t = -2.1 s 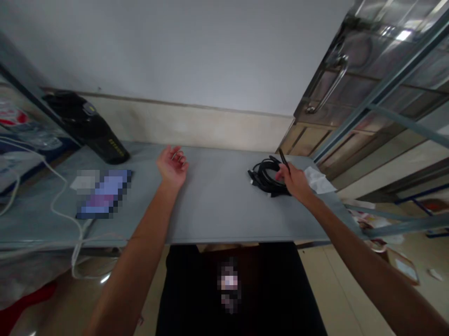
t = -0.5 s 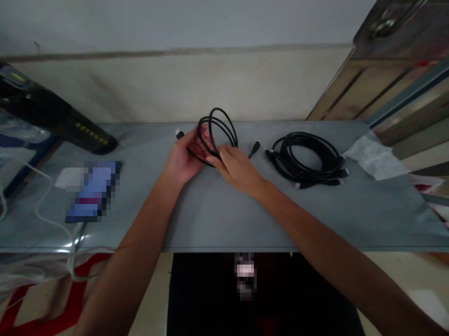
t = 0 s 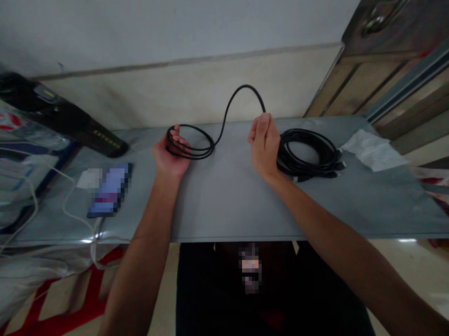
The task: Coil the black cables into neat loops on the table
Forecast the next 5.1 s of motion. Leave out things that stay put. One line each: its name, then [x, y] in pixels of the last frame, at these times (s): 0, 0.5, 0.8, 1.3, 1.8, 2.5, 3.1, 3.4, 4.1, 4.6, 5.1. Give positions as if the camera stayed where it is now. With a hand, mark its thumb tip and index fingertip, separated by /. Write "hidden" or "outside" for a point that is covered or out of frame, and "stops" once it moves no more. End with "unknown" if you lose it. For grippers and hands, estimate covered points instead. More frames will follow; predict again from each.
black HDMI cable: [213, 142] [223, 110] [236, 95] [233, 98] [199, 140] [199, 140] [213, 143] [213, 144] [218, 154] [215, 148] [222, 152]
left hand: [171, 131]/[171, 123] [149, 140]/[148, 131] [146, 140]/[147, 131] [149, 138]/[155, 130] [181, 130]/[195, 127] [176, 128]/[185, 119] [192, 130]/[205, 128] [193, 131]/[208, 131] [214, 139]/[207, 142] [210, 142]/[208, 138] [214, 141]/[209, 134]
right hand: [266, 118]/[247, 125] [330, 99]/[294, 109] [353, 91]/[316, 107] [336, 89]/[296, 101] [217, 155]/[213, 156] [210, 163]/[204, 161] [207, 168]/[209, 170] [209, 164]/[212, 164] [208, 176]/[218, 173] [225, 148]/[222, 151] [233, 136]/[226, 131]

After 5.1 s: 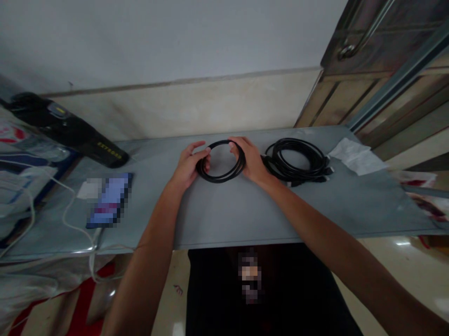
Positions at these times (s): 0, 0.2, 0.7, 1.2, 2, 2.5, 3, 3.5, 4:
black HDMI cable: [221, 161] [220, 166] [219, 168] [220, 169] [222, 174] stops
left hand: [213, 150]/[208, 144] [214, 152]/[209, 144] [213, 152]/[214, 149] [213, 152]/[212, 149] [201, 138]/[203, 144] [179, 133]/[184, 139] [180, 132]/[184, 140] [179, 133]/[182, 141] [175, 136]/[178, 143]
right hand: [230, 145]/[224, 141] [227, 150]/[220, 143] [229, 146]/[227, 150] [246, 131]/[236, 142] [228, 145]/[230, 148] [242, 134]/[239, 143] [242, 135]/[239, 145] [245, 133]/[241, 144] [294, 176]/[302, 156]

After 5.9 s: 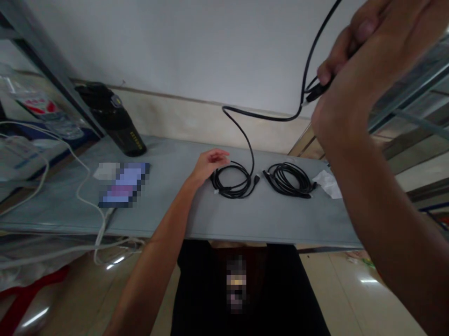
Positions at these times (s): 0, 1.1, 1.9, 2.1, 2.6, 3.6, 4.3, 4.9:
black HDMI cable: [256, 118] [239, 159] [258, 148] [268, 147] [251, 152] [253, 143] [254, 143] [239, 149]
left hand: [230, 162]/[229, 157] [235, 178]/[234, 173] [240, 174]/[240, 169] [245, 181]/[241, 169] [244, 165]/[241, 170] [199, 141]/[208, 140] [194, 141]/[203, 144] [214, 139]/[224, 146]
right hand: outside/[365, 4] [232, 177]/[232, 173] [265, 152]/[256, 157] [279, 148]/[265, 154] [247, 165]/[240, 164] [310, 150]/[295, 148] [310, 152]/[294, 145] [245, 170]/[238, 162]

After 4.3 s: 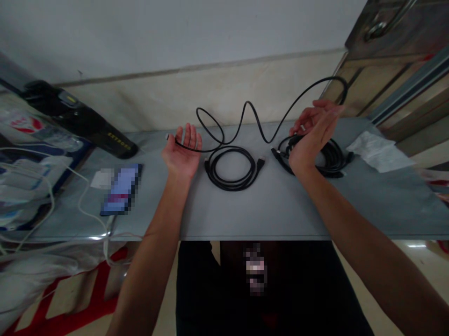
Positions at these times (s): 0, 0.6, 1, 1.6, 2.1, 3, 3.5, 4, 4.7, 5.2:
black HDMI cable: [247, 114] [229, 128] [231, 130] [237, 136] [234, 138] [234, 143] [233, 138] [232, 139] [226, 148] [232, 152]
left hand: [171, 129]/[184, 130] [192, 121]/[208, 127] [205, 125]/[215, 122] [214, 126]/[229, 130] [213, 124]/[226, 129] [229, 136]/[228, 150] [223, 133]/[210, 154] [218, 130]/[221, 137] [215, 141]/[206, 129] [221, 154]/[216, 137]
right hand: [339, 109]/[311, 102] [239, 155]/[232, 145] [235, 160]/[233, 153] [232, 165]/[230, 156] [229, 174]/[224, 160] [240, 164]/[238, 166] [245, 151]/[238, 154] [251, 148]/[240, 141] [253, 155]/[242, 151] [252, 150]/[245, 137]

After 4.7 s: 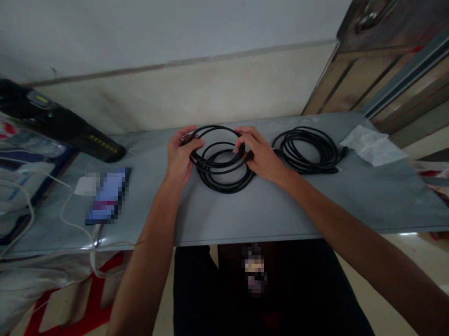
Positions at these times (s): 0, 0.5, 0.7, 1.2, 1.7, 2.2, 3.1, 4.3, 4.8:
black HDMI cable: [217, 148] [225, 152] [228, 153] [228, 154] [230, 159] [229, 165] [213, 179] stops
left hand: [206, 141]/[197, 129] [215, 155]/[208, 137] [213, 155]/[210, 140] [218, 154]/[213, 139] [215, 154]/[218, 141] [220, 150]/[222, 146] [205, 139]/[209, 143] [237, 186]/[231, 182] [234, 184]/[228, 175]
right hand: [247, 155]/[236, 151] [246, 149]/[238, 137] [247, 145]/[245, 131] [254, 135]/[246, 137] [251, 130]/[244, 136] [237, 151]/[233, 147] [274, 158]/[282, 139] [348, 163]/[339, 170] unknown

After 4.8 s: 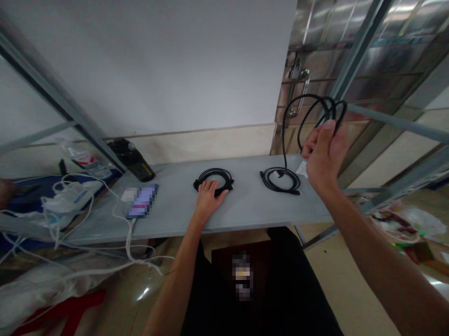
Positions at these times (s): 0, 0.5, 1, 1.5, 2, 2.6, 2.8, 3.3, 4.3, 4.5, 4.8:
black HDMI cable: [313, 119] [229, 163] [230, 178] [275, 139] [284, 151] [221, 188] [228, 189] [236, 191] [234, 166] [216, 177] [215, 180]
left hand: [226, 191]/[222, 185] [233, 200]/[225, 186] [225, 192]/[223, 193] [217, 189]/[222, 190] [217, 188]/[222, 190] [217, 189]/[220, 188] [212, 187]/[218, 187] [214, 186]/[220, 190] [196, 178]/[206, 180] [197, 178]/[201, 181] [204, 179]/[194, 175]
right hand: [331, 121]/[317, 136] [231, 163]/[232, 169] [243, 174]/[244, 181] [370, 106]/[322, 124] [406, 112]/[361, 114] [223, 197]/[221, 199] [219, 205]/[214, 202] [219, 206]/[221, 205] [219, 183]/[225, 183] [207, 188]/[212, 183] [208, 193]/[213, 190]

